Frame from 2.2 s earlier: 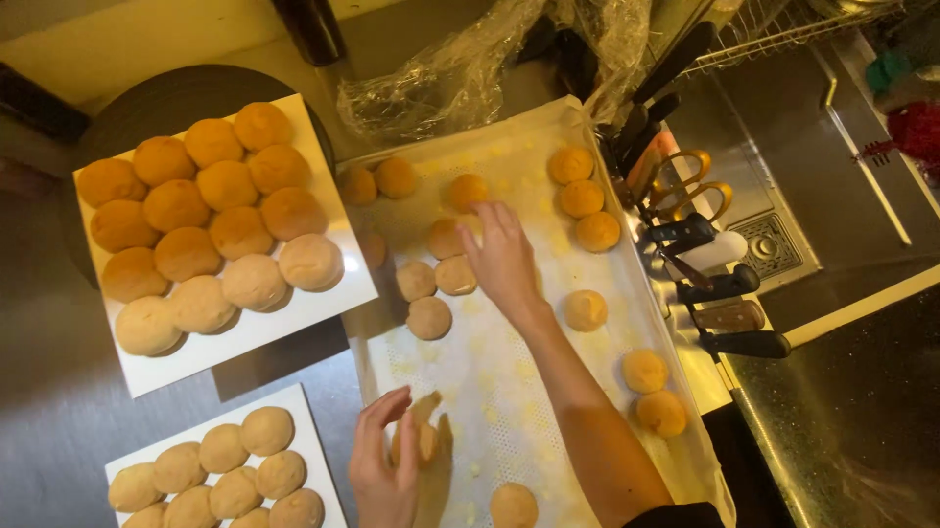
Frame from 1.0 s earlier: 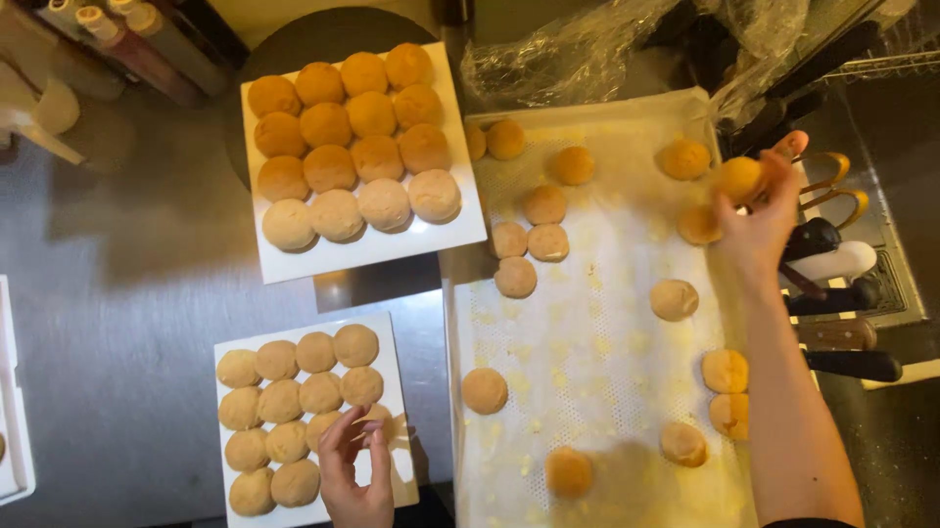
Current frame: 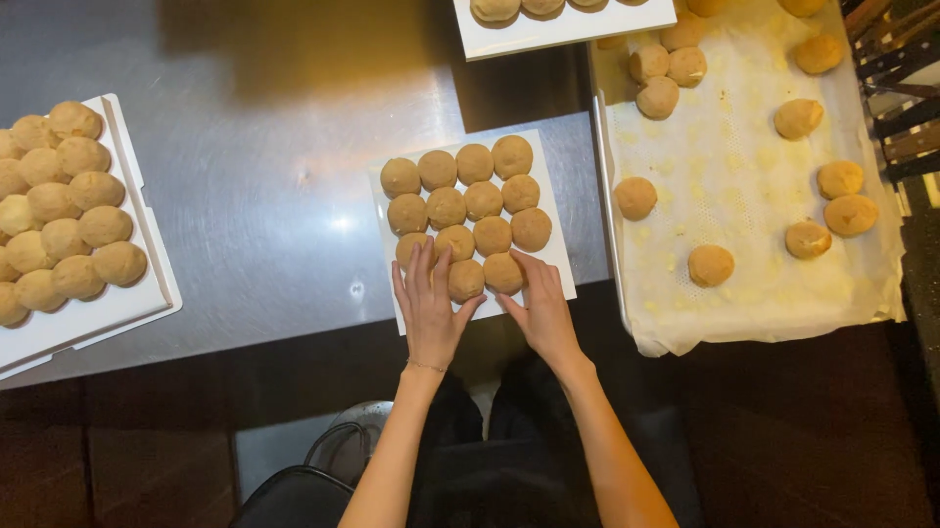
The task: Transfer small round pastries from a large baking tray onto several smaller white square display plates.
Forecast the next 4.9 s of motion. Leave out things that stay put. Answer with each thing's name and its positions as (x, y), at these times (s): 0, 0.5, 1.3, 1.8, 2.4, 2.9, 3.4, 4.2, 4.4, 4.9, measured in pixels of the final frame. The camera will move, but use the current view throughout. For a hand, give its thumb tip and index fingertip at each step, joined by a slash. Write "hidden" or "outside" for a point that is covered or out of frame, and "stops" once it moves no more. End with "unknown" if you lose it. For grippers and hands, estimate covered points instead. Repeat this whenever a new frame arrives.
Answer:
white square display plate: (473, 232) (473, 232) (473, 232) (473, 232) (473, 232) (473, 232) (473, 232) (486, 240) stops
round golden pastry: outside outside outside outside outside (560, 276) stops
left hand: (485, 298)/(448, 246) (473, 308)/(423, 262) unknown
right hand: (499, 298)/(514, 250) (505, 305)/(520, 258) (746, 15)/outside outside outside (540, 295)/(567, 257) (551, 301)/(571, 275) (584, 299)/(588, 281) (560, 308)/(554, 292) (576, 319)/(564, 307)

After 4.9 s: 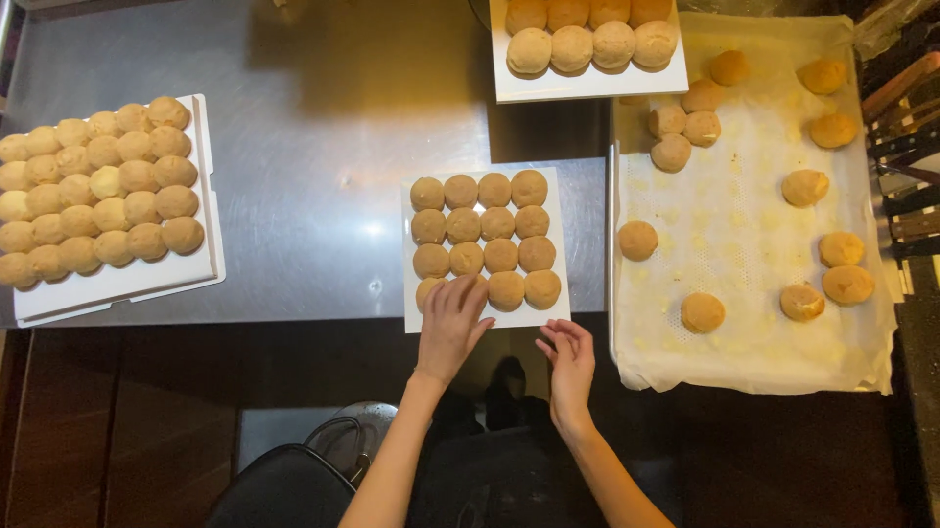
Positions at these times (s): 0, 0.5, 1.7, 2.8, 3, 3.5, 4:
white square display plate: (485, 248) (481, 256) (381, 193) (343, 154) stops
left hand: (485, 314)/(471, 283) (517, 323)/(518, 286) (299, 264)/(303, 257) (361, 110)/(358, 83) (361, 100)/(356, 75) (342, 120)/(323, 99) (332, 132)/(338, 111)
right hand: (556, 333)/(548, 322) (558, 317)/(562, 297) (463, 250)/(469, 232) (371, 96)/(384, 72) (374, 90)/(382, 66) (403, 109)/(412, 106) (392, 121)/(403, 116)

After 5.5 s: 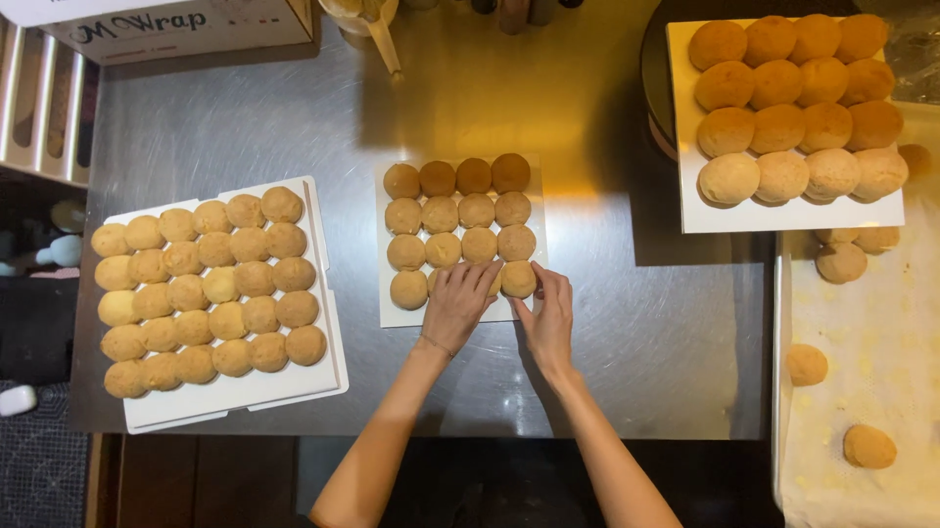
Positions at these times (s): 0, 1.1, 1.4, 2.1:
left hand: (496, 301)/(497, 260) (426, 309)/(383, 269) (402, 296)/(380, 270) (382, 275)/(380, 252)
right hand: (514, 297)/(533, 263) (438, 309)/(455, 311) (532, 312)/(539, 308) (551, 245)/(548, 229)

